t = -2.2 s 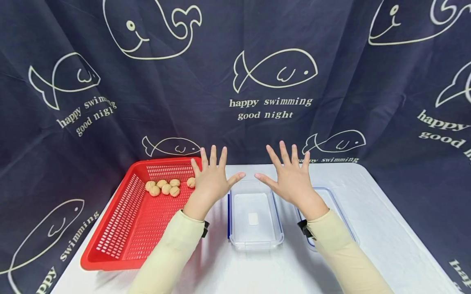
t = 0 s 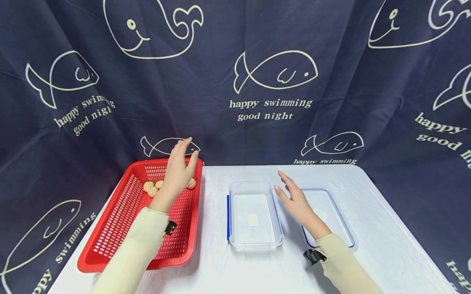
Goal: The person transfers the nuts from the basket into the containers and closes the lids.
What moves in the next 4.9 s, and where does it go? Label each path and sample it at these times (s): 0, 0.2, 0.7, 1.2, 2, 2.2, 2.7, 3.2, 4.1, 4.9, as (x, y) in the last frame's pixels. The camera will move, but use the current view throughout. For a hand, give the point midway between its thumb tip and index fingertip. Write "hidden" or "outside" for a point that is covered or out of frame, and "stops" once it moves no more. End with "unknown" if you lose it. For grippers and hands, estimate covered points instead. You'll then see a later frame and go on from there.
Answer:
light brown walnut: (152, 191) (152, 191) (152, 191) (152, 191) (152, 191) (152, 191) (152, 191) (152, 191) (153, 186) (157, 171)
left hand: (198, 145) (194, 144) (186, 143) (166, 147) (148, 166) (147, 172) (151, 183) (154, 191) (156, 187) (159, 171)
right hand: (283, 179) (281, 185) (279, 197) stops

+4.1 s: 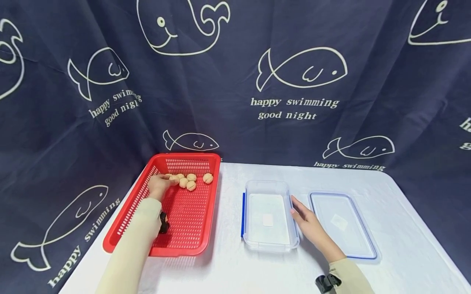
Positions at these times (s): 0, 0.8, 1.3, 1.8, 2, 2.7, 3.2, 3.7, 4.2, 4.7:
light brown walnut: (174, 179) (177, 165) (186, 157) (198, 151) (207, 148) (237, 151) (263, 174) (274, 195) (280, 209) (283, 218)
left hand: (176, 180) (180, 165) (188, 157) (201, 151) (208, 148) (239, 152) (266, 175) (278, 196) (284, 211) (288, 220)

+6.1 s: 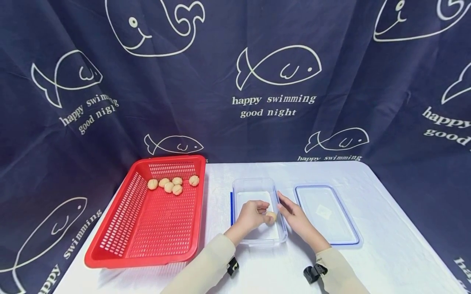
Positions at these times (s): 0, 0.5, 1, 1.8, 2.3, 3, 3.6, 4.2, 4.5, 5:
light brown walnut: (152, 184) (152, 184) (152, 184) (152, 184) (152, 184) (152, 184) (156, 185) (154, 180) (158, 172) (169, 161)
left hand: (276, 214) (280, 186) (254, 146) (174, 139) (156, 158) (155, 177) (160, 186) (157, 181) (161, 172) (173, 161)

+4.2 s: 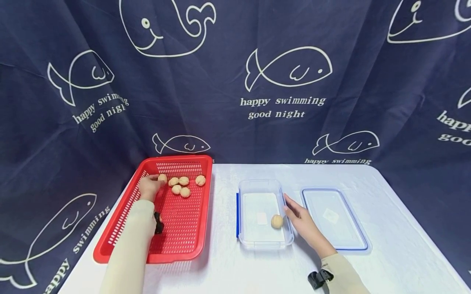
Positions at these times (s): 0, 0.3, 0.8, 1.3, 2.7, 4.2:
light brown walnut: (162, 179) (166, 171) (178, 160) hidden (263, 185) (268, 210)
left hand: (165, 180) (168, 171) (181, 161) unknown

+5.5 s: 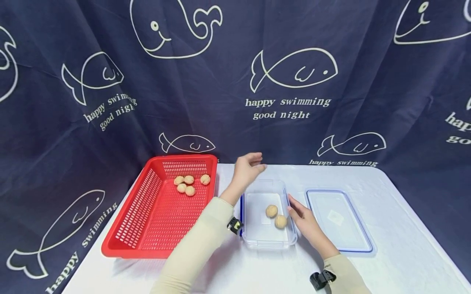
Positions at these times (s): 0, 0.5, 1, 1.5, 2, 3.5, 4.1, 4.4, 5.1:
light brown walnut: (179, 180) (179, 180) (179, 180) (179, 180) (180, 180) (181, 169) (194, 158) (206, 156) (245, 157)
left hand: (268, 161) (225, 138) (190, 143) (181, 161) (179, 178) (183, 168) (198, 158) (210, 155) (248, 158)

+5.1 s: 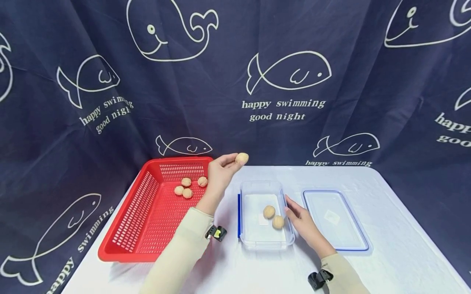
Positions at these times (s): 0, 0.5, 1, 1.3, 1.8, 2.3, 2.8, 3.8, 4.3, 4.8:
light brown walnut: (242, 158) (263, 176) (265, 191) (268, 197) (268, 201) (273, 202) stops
left hand: (245, 159) (267, 176) (269, 192) (272, 197) (273, 201) (271, 200) (270, 175) (199, 148) (182, 169) (179, 185)

